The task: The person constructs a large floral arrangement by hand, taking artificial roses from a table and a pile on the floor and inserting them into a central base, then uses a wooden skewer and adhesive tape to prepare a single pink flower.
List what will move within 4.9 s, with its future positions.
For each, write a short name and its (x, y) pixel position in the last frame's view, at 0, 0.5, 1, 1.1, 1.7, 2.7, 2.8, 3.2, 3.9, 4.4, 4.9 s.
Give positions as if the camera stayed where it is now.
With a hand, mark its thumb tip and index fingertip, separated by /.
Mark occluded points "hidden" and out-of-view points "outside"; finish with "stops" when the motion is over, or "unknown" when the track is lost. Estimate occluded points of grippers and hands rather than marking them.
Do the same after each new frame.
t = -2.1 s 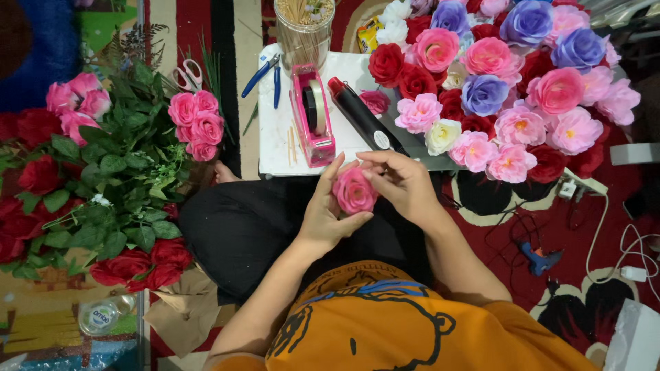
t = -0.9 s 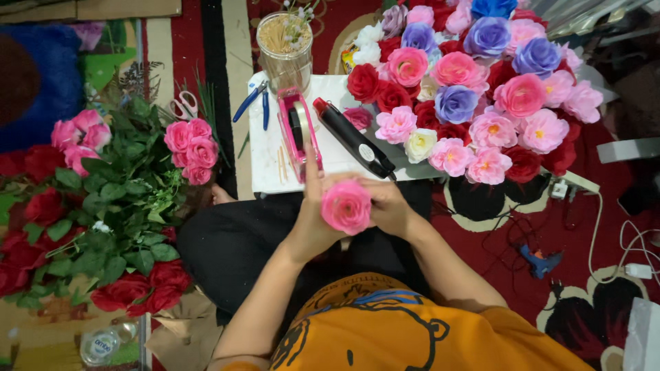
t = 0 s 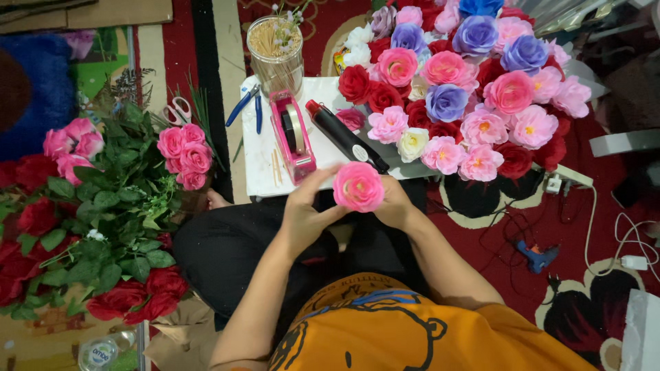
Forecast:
pink artificial rose: (358, 187) (354, 187) (369, 198) (374, 197) (381, 175) (357, 162) (360, 169) (365, 177) (388, 185) (430, 176) outside
left hand: (355, 209)/(340, 167) (344, 186)/(346, 176) (367, 186)/(365, 184) (369, 189)/(370, 188) (375, 178)/(372, 170) (370, 176)/(367, 169) (370, 179)/(365, 176) (378, 181)/(371, 189) (392, 191)/(388, 184) (425, 162)/(428, 158) (417, 125)/(420, 115)
right hand: (353, 199)/(356, 201) (346, 228)/(349, 156) (367, 199)/(360, 181) (364, 218)/(362, 174) (398, 199)/(417, 133) (368, 178)/(369, 179) (370, 181)/(370, 182) (379, 187)/(378, 190) (413, 195)/(422, 156) (440, 186)/(433, 149) outside

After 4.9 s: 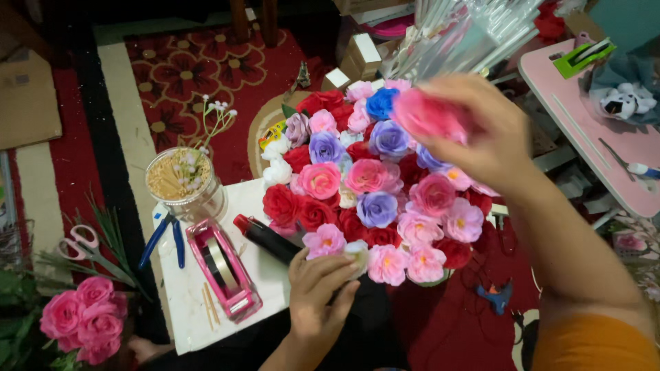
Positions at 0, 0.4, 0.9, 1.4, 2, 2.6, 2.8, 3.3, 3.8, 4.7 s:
pink artificial rose: (430, 116) (362, 82) (350, 108) (346, 126) (350, 134) stops
left hand: (357, 280)/(357, 270) (351, 258)/(356, 254) (351, 251)/(356, 247) (352, 248)/(357, 245) (346, 253)/(351, 249) (347, 257)/(351, 252) (346, 257)/(351, 252) (345, 257)/(349, 253) (343, 259)/(347, 254) (343, 267)/(345, 262)
right hand: (418, 127)/(423, 89) (358, 98)/(350, 66) (346, 125)/(336, 96) (349, 139)/(331, 121) (355, 118)/(337, 122) (354, 111)/(334, 105) (355, 101)/(334, 85) (343, 92)/(330, 87) (338, 102)/(333, 97) (367, 66)/(365, 44)

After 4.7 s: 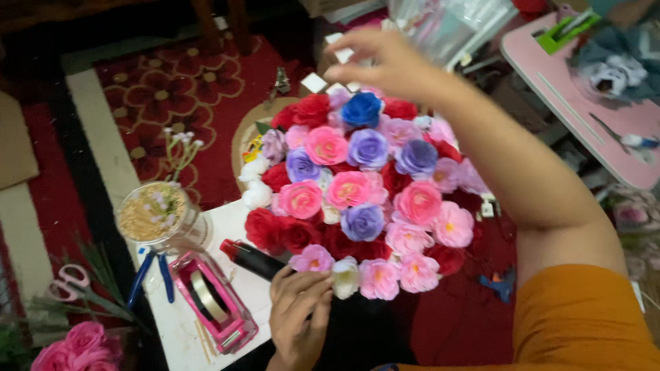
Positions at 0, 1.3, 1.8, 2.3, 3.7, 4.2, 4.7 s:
small pale blue flower: (423, 123) (423, 123) (422, 119) (429, 113) (419, 110) (428, 111) (427, 113)
left hand: (329, 290)/(331, 285) (396, 270)/(394, 249) (395, 272)/(394, 254) (389, 275)/(389, 255) (380, 277)/(381, 259) stops
right hand: (331, 76)/(328, 52) (447, 121)/(442, 105) (424, 125)/(414, 108) (441, 114)/(434, 89) (422, 124)/(407, 111) (426, 119)/(432, 121) (420, 112)/(412, 112)

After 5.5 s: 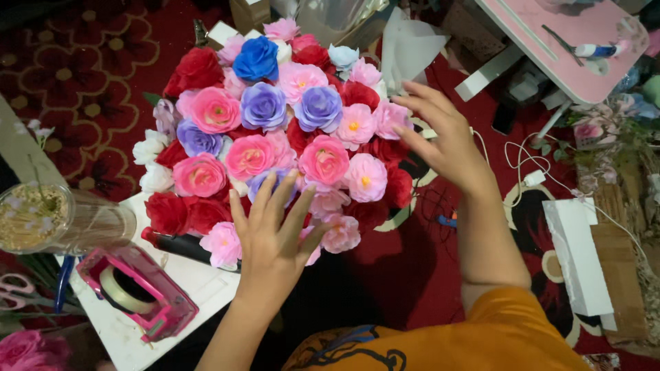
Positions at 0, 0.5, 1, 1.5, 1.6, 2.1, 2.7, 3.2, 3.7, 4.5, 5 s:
left hand: (326, 221)/(312, 190) (324, 244)/(313, 218) (296, 256)/(276, 235) (305, 221)/(262, 179) (303, 221)/(259, 179) (303, 221)/(259, 179) (314, 222)/(270, 182) (328, 220)/(286, 177) (326, 236)/(278, 189) (268, 263)/(236, 237) (288, 269)/(250, 236)
right hand: (396, 127)/(391, 99) (371, 194)/(367, 175) (340, 214)/(331, 210) (272, 153)/(279, 150) (272, 150)/(278, 148) (307, 149)/(304, 148) (300, 165)/(293, 149) (297, 177)/(279, 164) (301, 188)/(288, 182) (255, 221)/(230, 211) (241, 224)/(223, 213)

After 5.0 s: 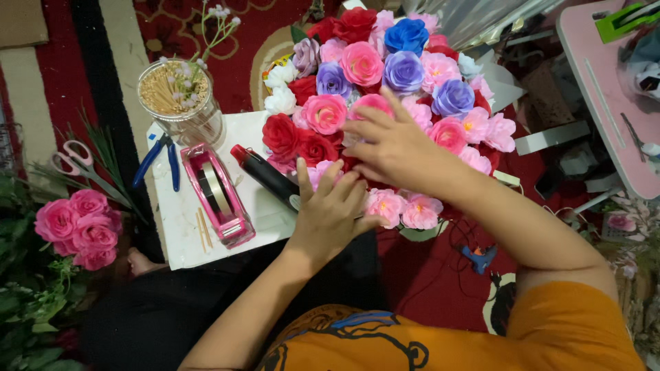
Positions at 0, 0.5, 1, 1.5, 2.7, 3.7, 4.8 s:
left hand: (391, 221)/(365, 182) (384, 225)/(358, 188) (340, 169)/(332, 153) (348, 190)/(323, 164) (320, 140)/(327, 124) (344, 193)/(332, 178) (340, 190)/(331, 180)
right hand: (354, 170)/(348, 154) (365, 154)/(368, 143) (339, 147)/(348, 140) (341, 128)/(351, 123) (357, 152)/(361, 147) (344, 174)/(350, 163) (364, 183)/(373, 178)

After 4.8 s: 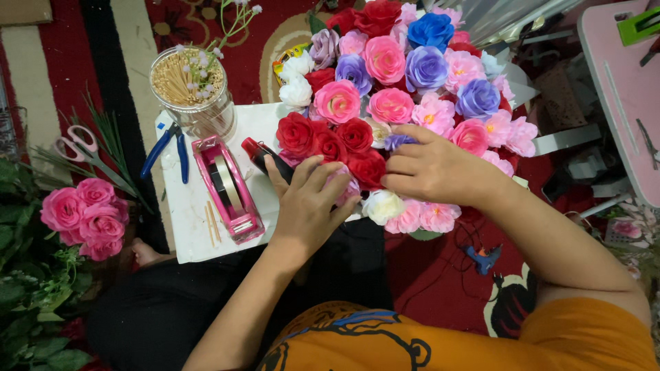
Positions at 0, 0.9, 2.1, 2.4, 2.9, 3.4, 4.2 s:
left hand: (357, 192)/(348, 181) (388, 233)/(378, 181) (393, 244)/(384, 219) (422, 239)/(429, 215) (476, 249)/(474, 220) (476, 264)/(482, 235) (270, 161)/(301, 148)
right hand: (384, 187)/(392, 181) (388, 154)/(383, 149) (405, 174)/(409, 164) (534, 196)/(540, 187) (481, 227)/(483, 223) (519, 226)/(530, 205) (465, 207)/(478, 201)

